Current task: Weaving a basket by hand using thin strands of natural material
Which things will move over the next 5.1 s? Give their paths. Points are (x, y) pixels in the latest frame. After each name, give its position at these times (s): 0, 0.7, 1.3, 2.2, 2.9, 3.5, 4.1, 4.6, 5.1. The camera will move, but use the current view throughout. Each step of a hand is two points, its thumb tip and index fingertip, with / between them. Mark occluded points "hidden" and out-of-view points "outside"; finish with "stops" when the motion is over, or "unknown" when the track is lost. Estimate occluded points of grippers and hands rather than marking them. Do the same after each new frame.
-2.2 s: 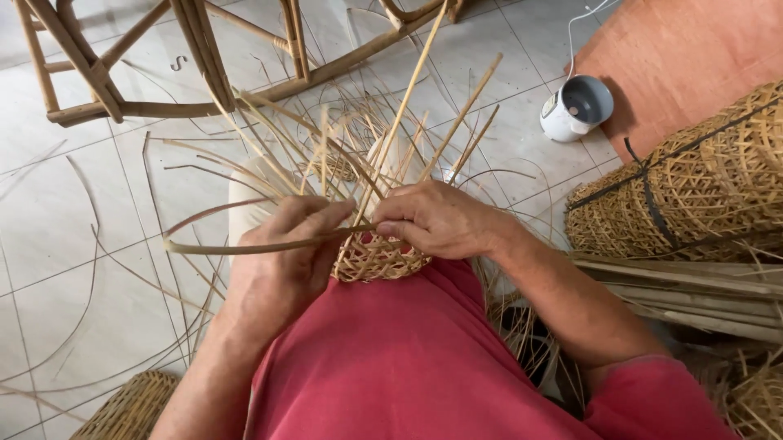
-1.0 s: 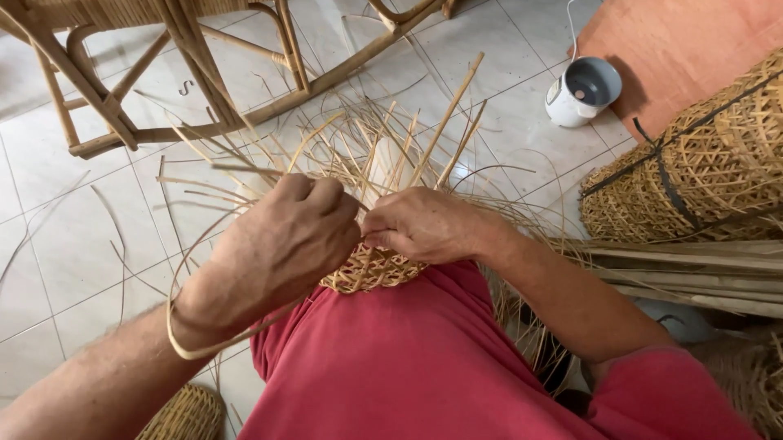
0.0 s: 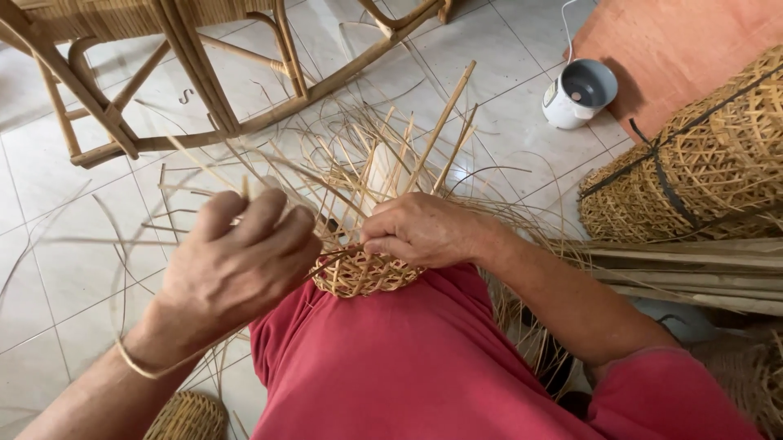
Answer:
left hand: (299, 219)/(295, 243) (220, 355)/(221, 341) (338, 257)/(341, 237) (343, 226)/(339, 230) (342, 260)/(340, 247) (347, 262)/(353, 251) (351, 270)/(360, 254) (358, 274)/(360, 251) (358, 271)/(359, 251)
right hand: (365, 247)/(374, 255) (366, 246)/(371, 252) (363, 245)/(363, 253) (355, 248)/(367, 256) (353, 242)/(377, 257) (361, 240)/(375, 254) (366, 251)/(365, 260) (376, 255)/(368, 256) (382, 252)/(370, 251)

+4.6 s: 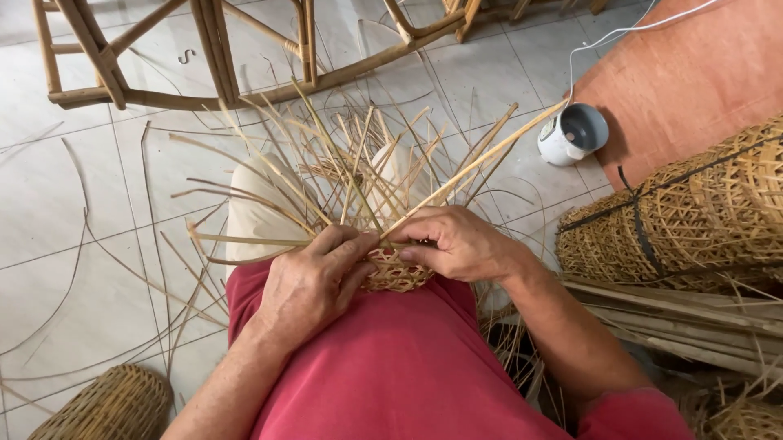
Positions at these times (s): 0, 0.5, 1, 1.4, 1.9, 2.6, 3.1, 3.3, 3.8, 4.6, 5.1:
small partly woven basket: (389, 263) (386, 261) (387, 259) (405, 254) (411, 255) (401, 257) (392, 257) (386, 256) (381, 255) (391, 256) (385, 245)
left hand: (370, 266)/(377, 243) (370, 263)/(375, 244) (371, 262)/(378, 242) (397, 255)/(402, 234) (405, 251)/(408, 235) (407, 258)/(395, 230) (386, 269)/(376, 253) (356, 277)/(351, 268) (344, 229)/(367, 214) (350, 241)/(358, 231) (313, 217)/(317, 214)
right hand: (395, 250)/(385, 250) (398, 248)/(385, 245) (400, 248)/(389, 247) (423, 243)/(407, 232) (459, 246)/(439, 192) (416, 239)/(389, 216) (404, 241)/(395, 241) (409, 242)/(403, 246) (397, 236)/(384, 232) (393, 236)/(385, 236) (444, 221)/(413, 193)

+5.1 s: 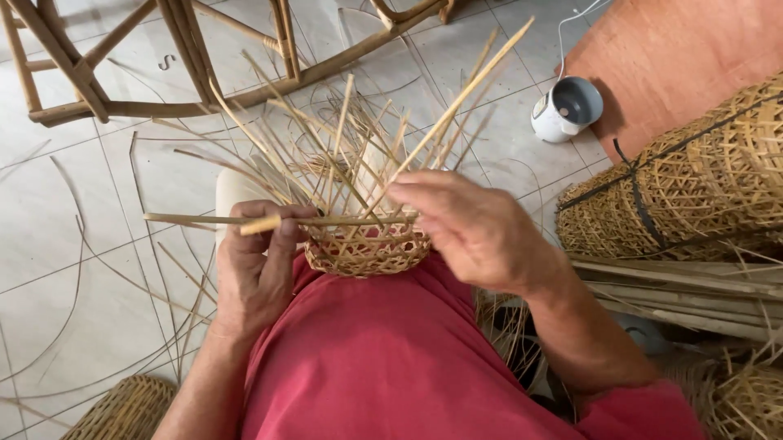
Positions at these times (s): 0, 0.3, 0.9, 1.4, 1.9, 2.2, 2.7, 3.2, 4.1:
left hand: (290, 220)/(293, 216) (269, 228)/(274, 224) (252, 240)/(254, 234) (251, 243)/(253, 238) (252, 242)/(254, 233) (265, 239)/(257, 225) (340, 267)/(352, 239) (343, 233)/(354, 205) (338, 236)/(364, 225)
right hand: (422, 214)/(385, 188) (441, 208)/(415, 200) (416, 210)/(391, 206) (435, 206)/(408, 196) (416, 233)/(397, 219) (376, 236)/(359, 221) (389, 234)/(376, 222) (404, 242)/(387, 205) (373, 225)/(353, 210)

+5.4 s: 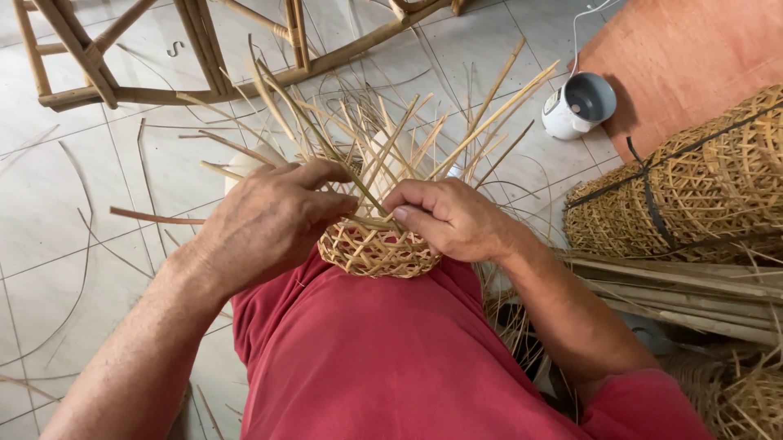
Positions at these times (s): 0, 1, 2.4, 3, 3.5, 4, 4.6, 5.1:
small partly woven basket: (378, 243) (392, 241) (406, 246) (396, 240) (389, 245) (396, 243) (398, 243) (400, 249)
left hand: (344, 218)/(358, 205) (345, 224)/(363, 213) (377, 262)/(371, 259) (360, 202)/(364, 201) (349, 196)/(358, 175) (356, 195)/(355, 209) (296, 286)/(325, 280) (367, 214)/(366, 183)
right hand: (397, 213)/(386, 221) (456, 225)/(448, 188) (392, 208)/(400, 224) (388, 208)/(383, 214) (392, 218)/(384, 226) (388, 218)/(378, 223) (400, 211)/(413, 228) (397, 226)/(407, 236)

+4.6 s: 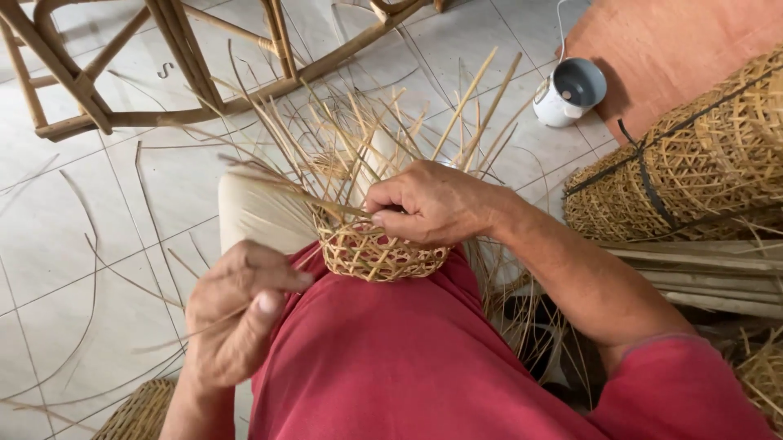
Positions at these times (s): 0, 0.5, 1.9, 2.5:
left hand: (275, 298)/(306, 290) (345, 220)/(341, 190) (369, 220)/(373, 207) (370, 203)/(364, 191)
right hand: (381, 215)/(395, 230) (378, 229)/(390, 239) (384, 217)/(383, 218) (381, 219)/(378, 216)

